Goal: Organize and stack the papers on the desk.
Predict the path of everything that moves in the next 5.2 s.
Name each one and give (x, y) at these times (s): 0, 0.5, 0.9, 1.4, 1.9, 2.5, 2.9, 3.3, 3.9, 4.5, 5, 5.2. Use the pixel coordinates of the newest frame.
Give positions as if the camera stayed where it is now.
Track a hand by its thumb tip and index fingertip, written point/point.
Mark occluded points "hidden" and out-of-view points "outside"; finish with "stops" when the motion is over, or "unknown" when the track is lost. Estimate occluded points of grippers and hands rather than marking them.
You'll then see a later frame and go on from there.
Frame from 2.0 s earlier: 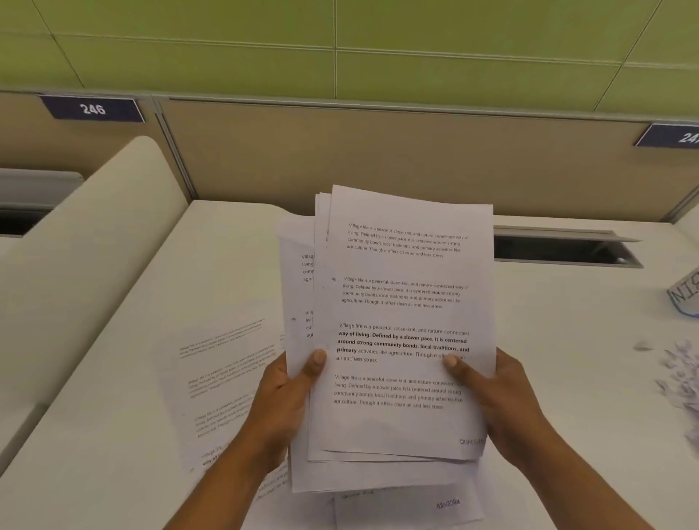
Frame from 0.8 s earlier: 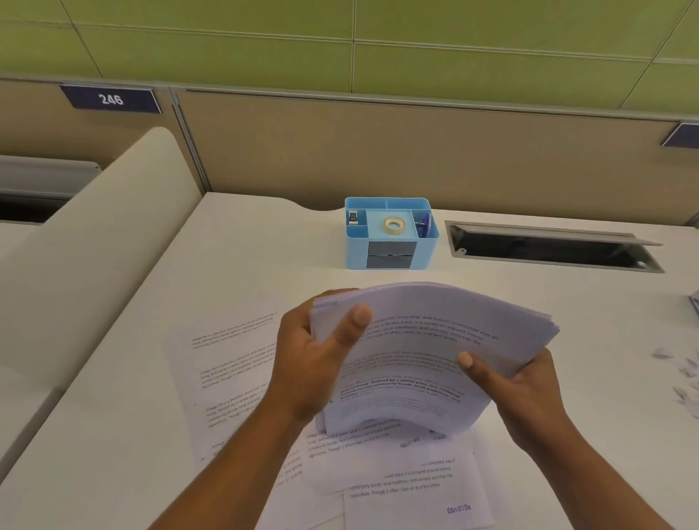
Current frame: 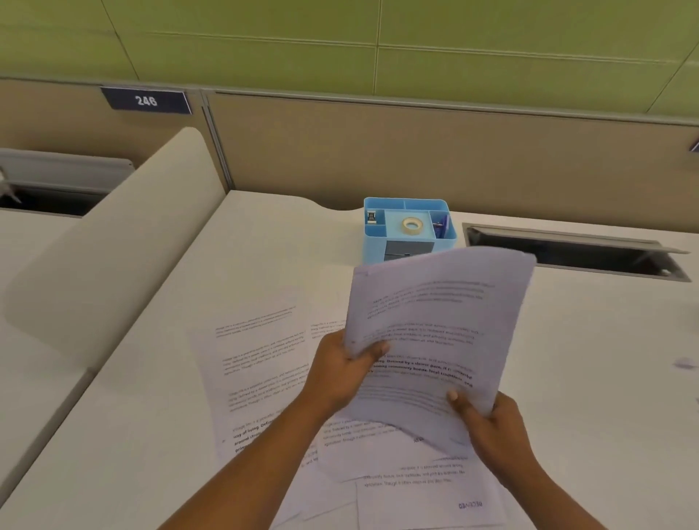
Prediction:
thick stack of printed papers: (431, 344) (473, 326) (483, 321) (477, 322) (451, 323) (454, 325) (458, 322) (449, 322) (414, 334) (427, 324) (424, 347) (428, 349)
few printed sheets stamped RECEIVED: (268, 393) (347, 376) (352, 373) (332, 370) (297, 372) (292, 366) (269, 347) (267, 276) (393, 327) hidden hidden hidden
few printed sheets stamped RECEIVED: hidden (271, 384) (275, 347) stops
left hand: (392, 341)/(392, 329) (346, 389)/(308, 351) (375, 395)/(313, 367) (318, 371)/(305, 367) (282, 379)/(248, 374) (271, 375)/(233, 356) (231, 342)/(236, 343) (225, 295)/(223, 281) (349, 320)/(324, 292) (380, 343)/(373, 313) (385, 346)/(376, 314) (373, 362)/(362, 326)
right hand: (449, 391)/(448, 387) (492, 374)/(491, 369) (498, 372)/(499, 369) (495, 371)/(496, 364) (470, 369)/(472, 367) (473, 372)/(476, 374) (475, 369)/(479, 373) (468, 365)/(470, 365) (449, 373)/(449, 381) (450, 358)/(452, 351) (449, 378)/(457, 338) (446, 381)/(447, 354)

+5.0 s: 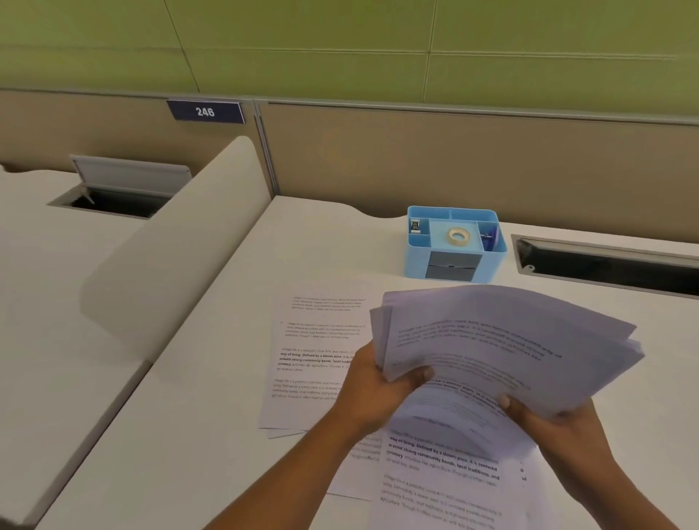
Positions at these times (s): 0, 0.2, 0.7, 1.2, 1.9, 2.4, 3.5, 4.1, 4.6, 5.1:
thick stack of printed papers: (475, 369) (477, 371) (491, 354) (493, 355) (489, 365) (474, 361) (463, 368) (473, 335) (491, 364) (477, 361)
few printed sheets stamped RECEIVED: (319, 355) (319, 355) (323, 353) (331, 350) (295, 300) (278, 257) (438, 343) hidden hidden hidden
left hand: (432, 365)/(423, 330) (418, 379)/(406, 341) (314, 367)/(265, 366) (298, 339)/(284, 340) (244, 304)/(247, 309) (217, 273)/(216, 279) (398, 346)/(397, 334) (420, 350)/(417, 322) (452, 266)/(464, 263) (453, 352)/(444, 321)
right hand: (501, 404)/(513, 363) (497, 407)/(499, 377) (509, 380)/(508, 376) (517, 382)/(516, 375) (513, 388)/(508, 383) (497, 385)/(497, 384) (516, 367)/(490, 368) (499, 384)/(496, 356) (528, 369)/(540, 334) (497, 396)/(498, 355)

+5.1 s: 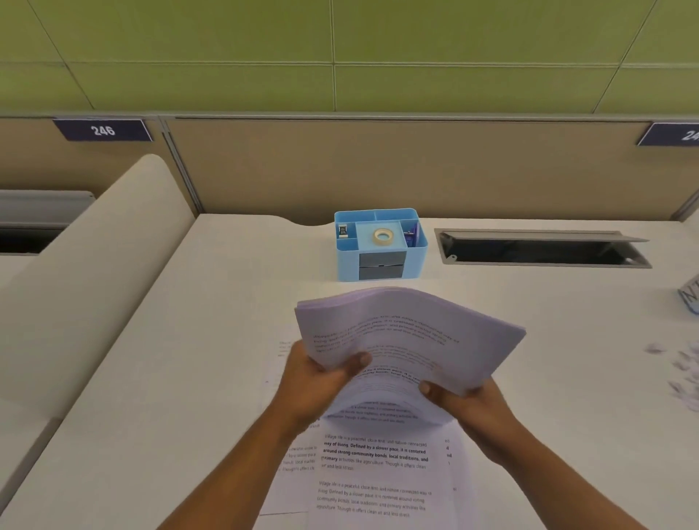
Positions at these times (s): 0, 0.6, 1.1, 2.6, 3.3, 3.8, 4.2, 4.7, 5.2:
thick stack of printed papers: (399, 355) (381, 344) (305, 371) (281, 370) (291, 373) (363, 367) (381, 374) (383, 373) (386, 368)
few printed sheets stamped RECEIVED: (382, 454) (382, 454) (393, 445) (455, 400) (485, 353) (392, 353) (394, 365) hidden hidden
left hand: (373, 350)/(364, 322) (343, 357)/(343, 341) (265, 396)/(271, 383) (247, 398)/(253, 383) (258, 391)/(261, 383) (309, 369)/(327, 359) (315, 375)/(330, 359) (337, 368)/(338, 355) (341, 368)/(340, 344)
right hand: (420, 385)/(420, 346) (414, 368)/(408, 366) (402, 440)/(401, 417) (504, 383)/(493, 393) (546, 358)/(536, 362) (456, 357)/(437, 353) (434, 382)/(431, 366) (415, 389)/(415, 370) (417, 386)/(419, 363)

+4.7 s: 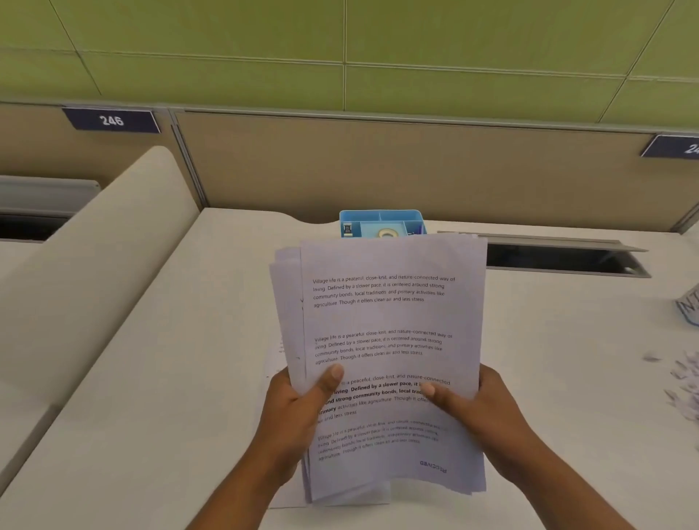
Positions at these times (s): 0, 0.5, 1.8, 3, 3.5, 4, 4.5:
thick stack of printed papers: (388, 369) (391, 364) (319, 389) (204, 367) (180, 366) (173, 381) (169, 393)
few hole-punched printed sheets: (410, 337) (410, 337) (410, 337) (363, 350) (337, 349) (290, 380) (276, 409)
printed sheet marked DUPLICATE: (322, 492) (322, 492) (322, 492) (322, 492) (322, 492) (322, 492) (289, 508)
left hand: (343, 362)/(344, 350) (347, 363)/(347, 339) (279, 394)/(282, 378) (175, 382)/(177, 368) (150, 381)/(152, 366) (138, 398)/(140, 380) (136, 410)/(137, 398)
right hand: (419, 386)/(419, 367) (420, 384)/(423, 360) (372, 391)/(368, 371) (416, 371)/(450, 365) (400, 371)/(410, 376) (370, 402)/(366, 405) (315, 426)/(353, 403)

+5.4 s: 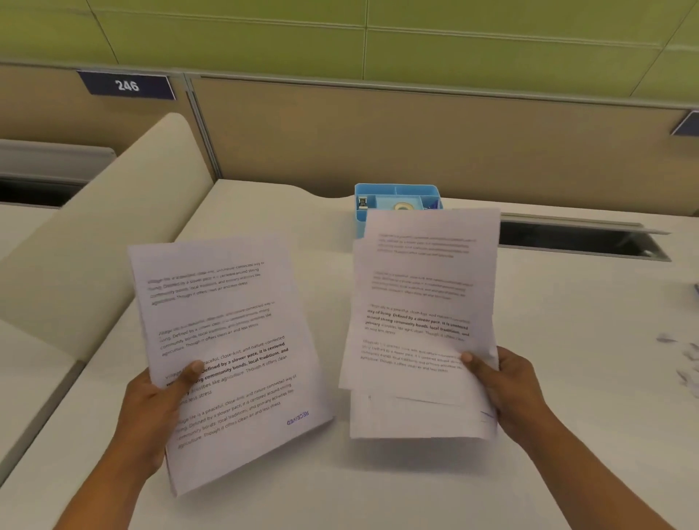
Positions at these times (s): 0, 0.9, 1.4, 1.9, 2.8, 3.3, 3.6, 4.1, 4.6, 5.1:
thick stack of printed papers: (229, 355) (474, 339) (485, 294) (490, 308) (498, 306) (491, 307) (486, 310) (478, 312) (443, 300) (471, 296)
few hole-punched printed sheets: (424, 311) (502, 317) hidden hidden hidden hidden hidden hidden hidden hidden
left hand: (202, 367)/(202, 359) (425, 354)/(420, 331) (439, 312)/(435, 290) (433, 242)/(458, 239) (443, 229)/(453, 232) (461, 283)/(453, 262) (461, 283)/(452, 259) (447, 298)/(442, 271) (421, 297)/(421, 281) (347, 276)/(363, 260)
right hand: (460, 356)/(462, 356) (522, 350)/(511, 329) (504, 324)/(512, 298) (532, 308)/(542, 274) (587, 276)/(597, 253) (523, 313)/(530, 289) (529, 306)/(536, 277) (510, 318)/(516, 285) (515, 331)/(505, 316) (540, 327)/(530, 308)

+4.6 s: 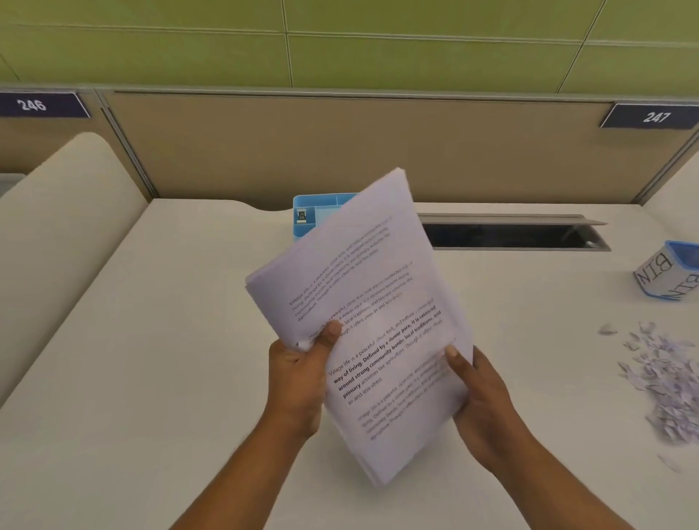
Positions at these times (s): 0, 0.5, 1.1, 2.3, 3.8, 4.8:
thick stack of printed papers: (366, 322) (390, 317) (399, 332) (372, 342) (408, 353) (358, 336)
left hand: (338, 323)/(337, 306) (249, 310)/(274, 288) (328, 336)/(321, 315) (322, 352)/(325, 344) (366, 344)/(358, 315) (332, 347)/(329, 324)
right hand: (441, 349)/(438, 331) (466, 343)/(456, 322) (468, 349)/(467, 325) (439, 365)/(459, 353) (445, 346)/(449, 318) (445, 384)/(449, 356)

